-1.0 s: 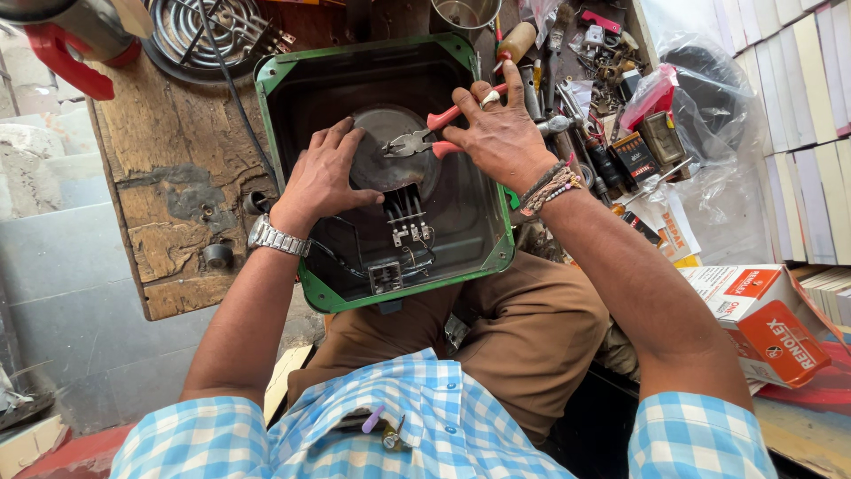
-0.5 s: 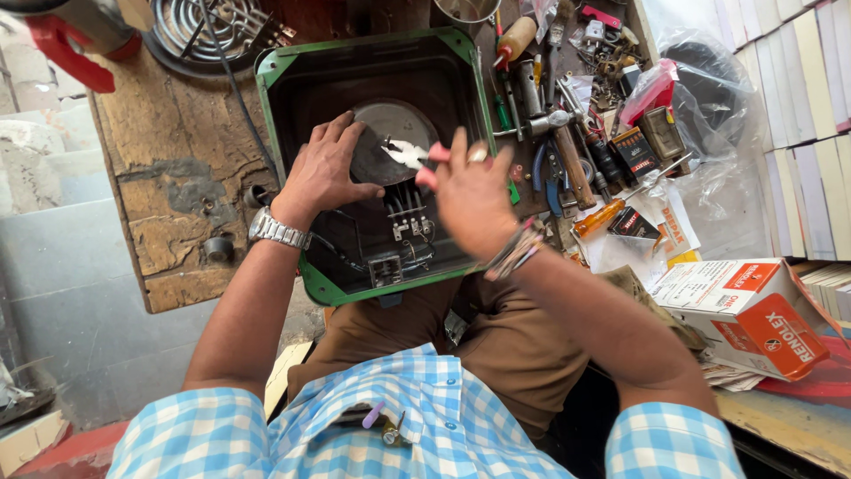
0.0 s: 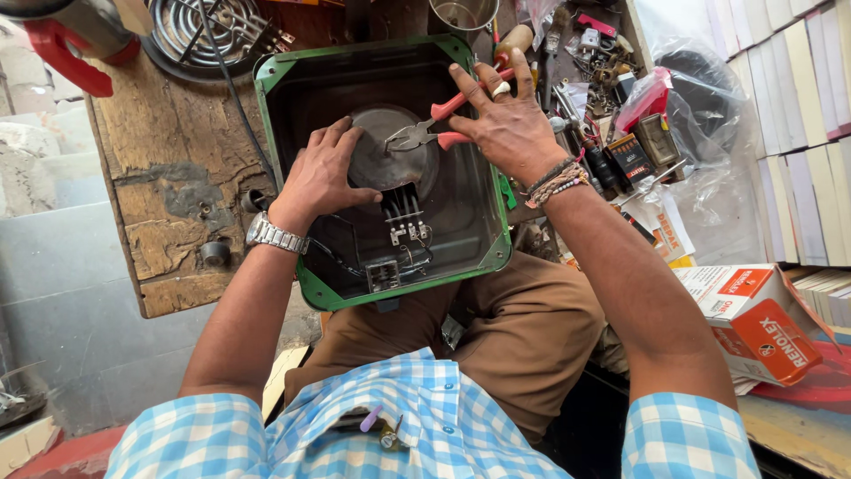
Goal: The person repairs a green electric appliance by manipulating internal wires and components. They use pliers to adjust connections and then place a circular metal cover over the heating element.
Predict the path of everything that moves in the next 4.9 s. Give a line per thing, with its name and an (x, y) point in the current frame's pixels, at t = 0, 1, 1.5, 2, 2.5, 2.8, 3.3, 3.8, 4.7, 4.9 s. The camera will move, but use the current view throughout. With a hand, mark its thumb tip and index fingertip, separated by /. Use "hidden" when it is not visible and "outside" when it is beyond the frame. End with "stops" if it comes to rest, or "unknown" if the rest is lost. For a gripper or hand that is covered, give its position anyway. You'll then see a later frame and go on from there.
red-handled pliers: (435, 129) (434, 153) (430, 136) (429, 139) (423, 167) (439, 152) (431, 143) (416, 181) (433, 142) (432, 141)
left hand: (375, 203)/(356, 125) (376, 203)/(356, 125) (375, 204)/(355, 126) (376, 204)/(356, 126) (374, 203)/(355, 126) (386, 150)/(350, 125) (392, 141)/(353, 124) stops
right hand: (465, 131)/(454, 120) (454, 170)/(459, 154) (461, 144)/(453, 131) (456, 142)/(448, 133) (439, 185)/(453, 164) (463, 166)/(457, 144) (461, 149)/(448, 136) (423, 202)/(447, 204) (467, 147)/(450, 139) (462, 144)/(451, 137)

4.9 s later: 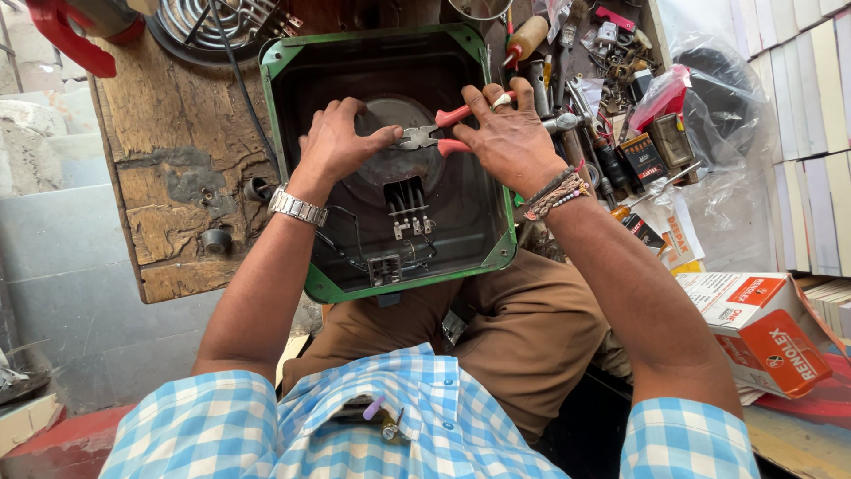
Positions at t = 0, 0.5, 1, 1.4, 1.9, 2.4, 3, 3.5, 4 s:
red-handled pliers: (440, 133) (437, 153) (466, 161) (599, 154) (584, 154) (590, 154) (600, 144) (614, 139) (614, 139)
left hand: (402, 135)/(362, 114) (400, 134)/(362, 114) (398, 131)/(362, 111) (390, 137)/(384, 126) (393, 184)/(366, 93) (391, 188)/(366, 97) outside unknown
right hand: (471, 137)/(460, 130) (445, 171)/(463, 163) (488, 190)/(484, 162) (583, 202)/(594, 164) (573, 204)/(581, 165) (578, 202)/(583, 168) (593, 176)/(613, 155) (579, 161)/(595, 134) (570, 165)/(584, 137)

